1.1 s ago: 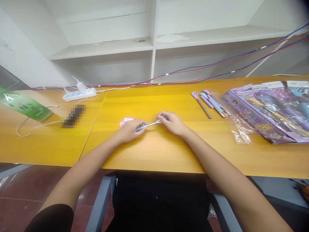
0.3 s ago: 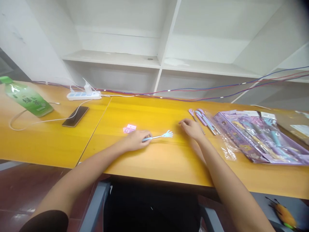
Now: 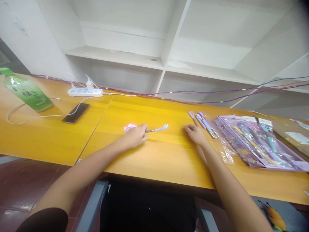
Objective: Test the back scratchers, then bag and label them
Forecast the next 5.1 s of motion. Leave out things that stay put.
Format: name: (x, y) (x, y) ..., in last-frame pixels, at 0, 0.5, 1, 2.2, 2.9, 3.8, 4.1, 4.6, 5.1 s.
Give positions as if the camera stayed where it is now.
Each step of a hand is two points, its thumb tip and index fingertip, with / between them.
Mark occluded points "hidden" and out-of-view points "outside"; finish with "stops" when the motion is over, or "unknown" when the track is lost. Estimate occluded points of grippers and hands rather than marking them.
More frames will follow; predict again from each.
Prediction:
blue telescopic back scratcher: (153, 131) (151, 132) (151, 139) (175, 135) (149, 149) (167, 148) (167, 149) (170, 143) (172, 128)
left hand: (144, 135)/(146, 134) (147, 134)/(150, 133) (150, 139)/(147, 139) (136, 131)/(132, 131) (149, 148)/(147, 150) (105, 130)/(105, 133) (107, 131)/(106, 135) (104, 126)/(104, 130) (109, 117)/(110, 120)
right hand: (185, 128)/(183, 130) (170, 134)/(169, 128) (165, 142)/(162, 143) unknown

